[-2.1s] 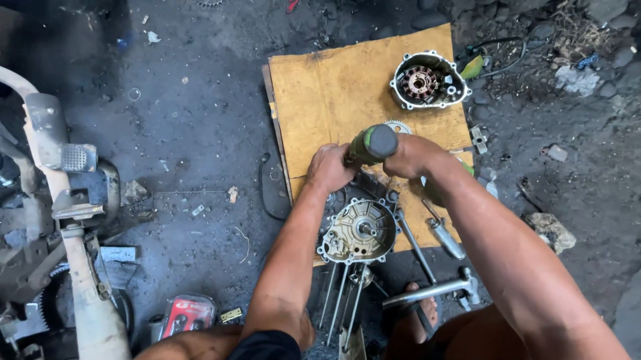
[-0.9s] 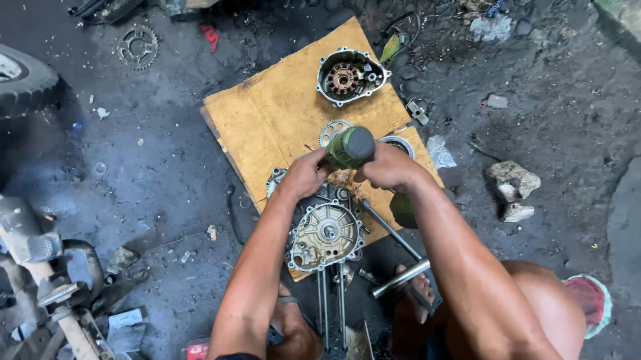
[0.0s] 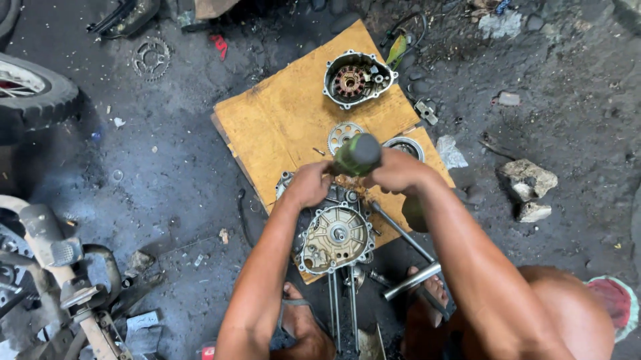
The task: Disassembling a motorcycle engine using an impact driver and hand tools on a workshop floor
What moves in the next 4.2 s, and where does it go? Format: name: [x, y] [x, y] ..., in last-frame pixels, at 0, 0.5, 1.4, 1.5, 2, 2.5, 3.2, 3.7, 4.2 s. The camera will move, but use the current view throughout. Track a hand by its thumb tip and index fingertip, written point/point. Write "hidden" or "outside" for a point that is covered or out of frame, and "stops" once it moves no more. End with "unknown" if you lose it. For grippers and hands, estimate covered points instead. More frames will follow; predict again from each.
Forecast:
green cordless impact driver: [359, 155] [349, 166] [342, 168] [345, 168] [357, 172] [400, 170] [372, 205] [373, 196] [373, 189]
left hand: [331, 179]/[334, 165] [331, 189]/[334, 184] [335, 187]/[333, 187] [335, 187]/[333, 188] [339, 189]/[343, 185] [362, 185]/[364, 176] [350, 203]/[356, 198] [353, 202]/[356, 198] [356, 202]/[356, 196]
right hand: [361, 177]/[364, 170] [367, 182]/[352, 163] [357, 187]/[354, 174] [359, 188]/[353, 173] [371, 201]/[366, 178] [400, 197]/[401, 187] [395, 222]/[378, 194] [388, 221]/[383, 203] [393, 219]/[385, 199]

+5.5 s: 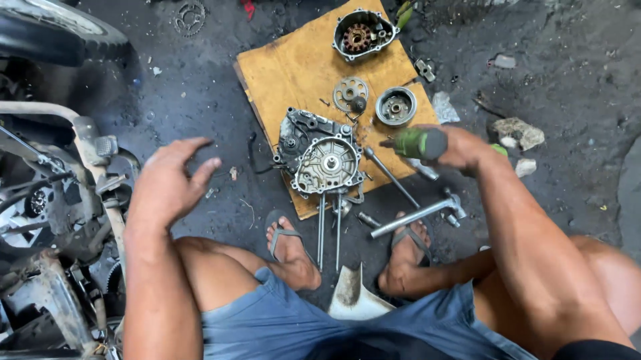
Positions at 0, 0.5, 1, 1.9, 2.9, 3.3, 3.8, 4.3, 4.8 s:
green cordless impact driver: [419, 143] [417, 174] [420, 187] stops
left hand: [219, 166]/[217, 142] [200, 176]/[196, 150] [209, 196]/[205, 169] [205, 199]/[204, 173] [290, 183]/[290, 183] [296, 176]/[293, 177] [359, 149]/[357, 149] [322, 219]/[313, 230] [360, 216]/[365, 232]
right hand: [416, 168]/[410, 137] [432, 186]/[424, 152] [368, 138]/[367, 128] [367, 139]/[366, 136] [395, 65]/[397, 48] [486, 91]/[485, 79] [434, 97]/[434, 79] [351, 212]/[360, 215] [359, 200]/[365, 197]

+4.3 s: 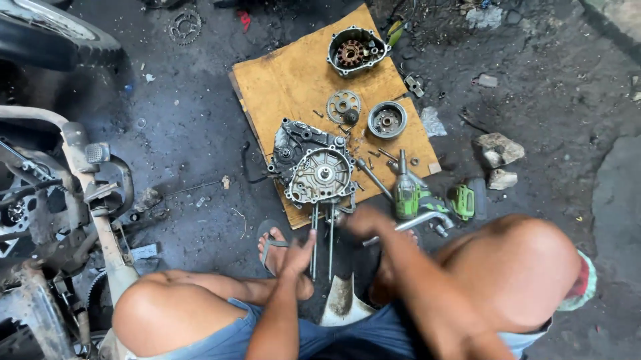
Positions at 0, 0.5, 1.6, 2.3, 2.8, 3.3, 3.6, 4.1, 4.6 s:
green cordless impact driver: [407, 196] [407, 196] [410, 200] [366, 249] [317, 232] [314, 231] [314, 229] [316, 229] [311, 226]
engine crankcase with long studs: [314, 167] [321, 158] [330, 142] [333, 147] stops
left hand: [312, 226]/[303, 238] [350, 224]/[355, 239] [363, 175]/[369, 132] [362, 220]/[357, 220] [324, 197]/[318, 193] [323, 192]/[323, 189] [326, 194]/[323, 191] stops
right hand: [341, 220]/[350, 223] [349, 208]/[354, 206] [414, 193]/[423, 185] [379, 261]/[382, 230] [316, 248]/[327, 227] [317, 245]/[327, 225] [316, 245]/[326, 225] [308, 242]/[319, 222] [313, 247]/[324, 227]

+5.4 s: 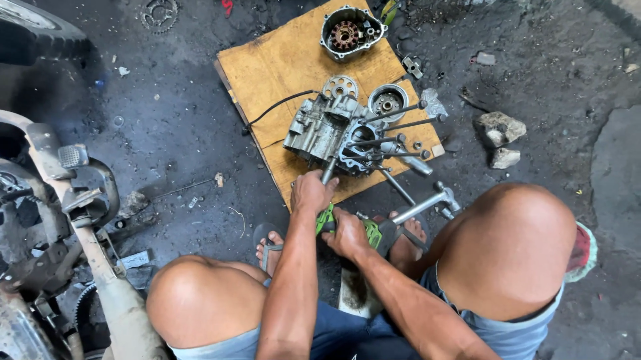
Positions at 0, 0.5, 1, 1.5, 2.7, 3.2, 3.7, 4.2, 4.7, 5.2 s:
green cordless impact driver: [324, 217] [325, 232] [350, 244] [351, 241] [353, 238] [356, 241] [353, 245] [329, 256] [333, 227] [325, 243]
left hand: [338, 185]/[330, 186] [336, 191]/[329, 196] [365, 205]/[355, 208] [368, 199]/[363, 209] [373, 198]/[362, 202] [368, 201]/[361, 202] [368, 205]/[361, 205] [333, 215]/[321, 208] [338, 178]/[330, 174] [334, 183]/[332, 186]
right hand: [326, 235]/[333, 222] [332, 246]/[337, 225] [359, 255]/[364, 235] [361, 253]/[366, 232] [359, 251]/[370, 230] [362, 256]/[370, 236] [362, 265]/[370, 231] [348, 268]/[345, 232] [332, 231]/[339, 216] [356, 188]/[354, 193]

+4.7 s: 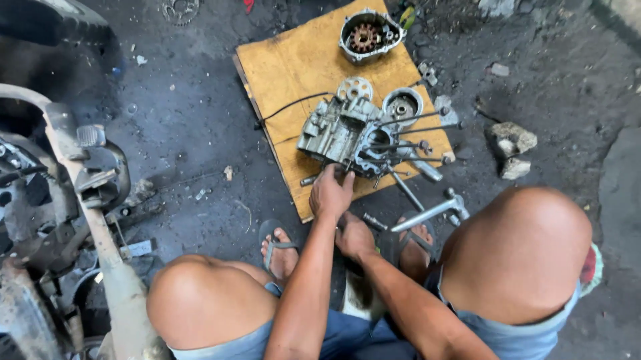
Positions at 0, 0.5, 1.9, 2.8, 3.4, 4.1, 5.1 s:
green cordless impact driver: [340, 226] [331, 240] stops
engine crankcase with long studs: [346, 135] [346, 135] [346, 135] [346, 135] [346, 141] [336, 161] [318, 172]
long crankcase bolt: [349, 166] [346, 167] [300, 186] [335, 91] [363, 76] stops
left hand: [350, 175]/[342, 171] [345, 181]/[343, 183] [302, 197]/[303, 198] [326, 85]/[323, 85] [463, 151]/[440, 140] [346, 241]/[335, 234] [275, 271]/[268, 257]
right hand: [338, 230]/[346, 216] [366, 188]/[363, 193] [407, 155]/[415, 118] [397, 152]/[400, 113] [434, 112]/[434, 117] [346, 231]/[348, 214] [274, 282]/[275, 277]

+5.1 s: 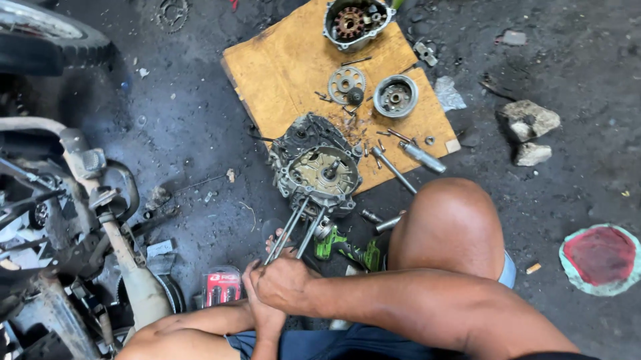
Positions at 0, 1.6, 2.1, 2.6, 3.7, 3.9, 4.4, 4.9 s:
engine crankcase with long studs: [316, 165] hidden hidden [348, 198] [313, 138] [308, 144] [306, 164] [318, 139]

